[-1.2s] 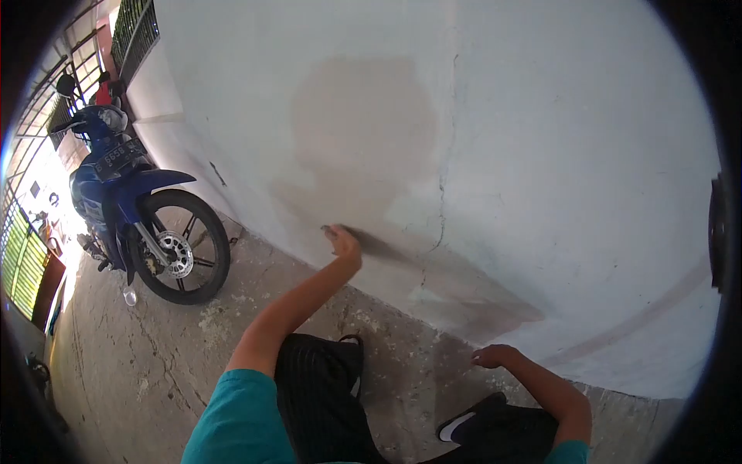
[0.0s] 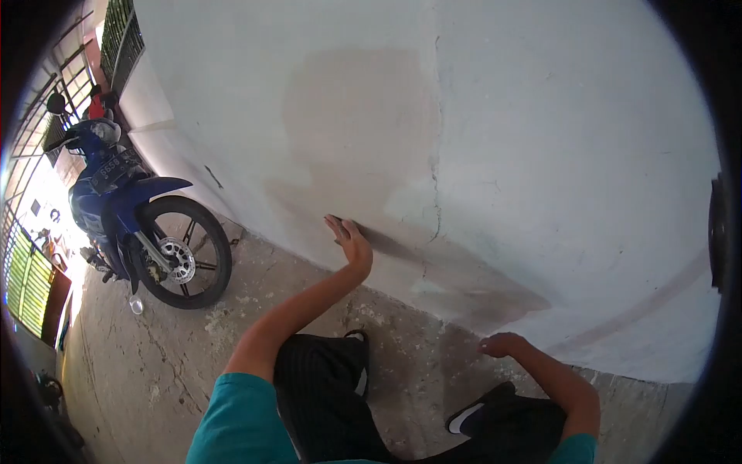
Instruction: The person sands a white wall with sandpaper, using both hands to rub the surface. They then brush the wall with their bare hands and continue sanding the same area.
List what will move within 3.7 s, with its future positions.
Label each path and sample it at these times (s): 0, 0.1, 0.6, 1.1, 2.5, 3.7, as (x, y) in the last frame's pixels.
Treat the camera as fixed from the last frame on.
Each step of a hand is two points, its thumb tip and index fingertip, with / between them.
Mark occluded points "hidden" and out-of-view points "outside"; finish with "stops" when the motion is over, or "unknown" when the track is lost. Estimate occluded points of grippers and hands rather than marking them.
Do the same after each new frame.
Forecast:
small gray piece of sandpaper: (339, 226) (338, 227) (337, 229) (319, 212) hidden (289, 159)
left hand: (340, 220)/(325, 215) (324, 210)/(309, 211) (340, 225)/(328, 215) (328, 211)/(314, 205) (307, 206)/(305, 210) (298, 162)/(296, 161)

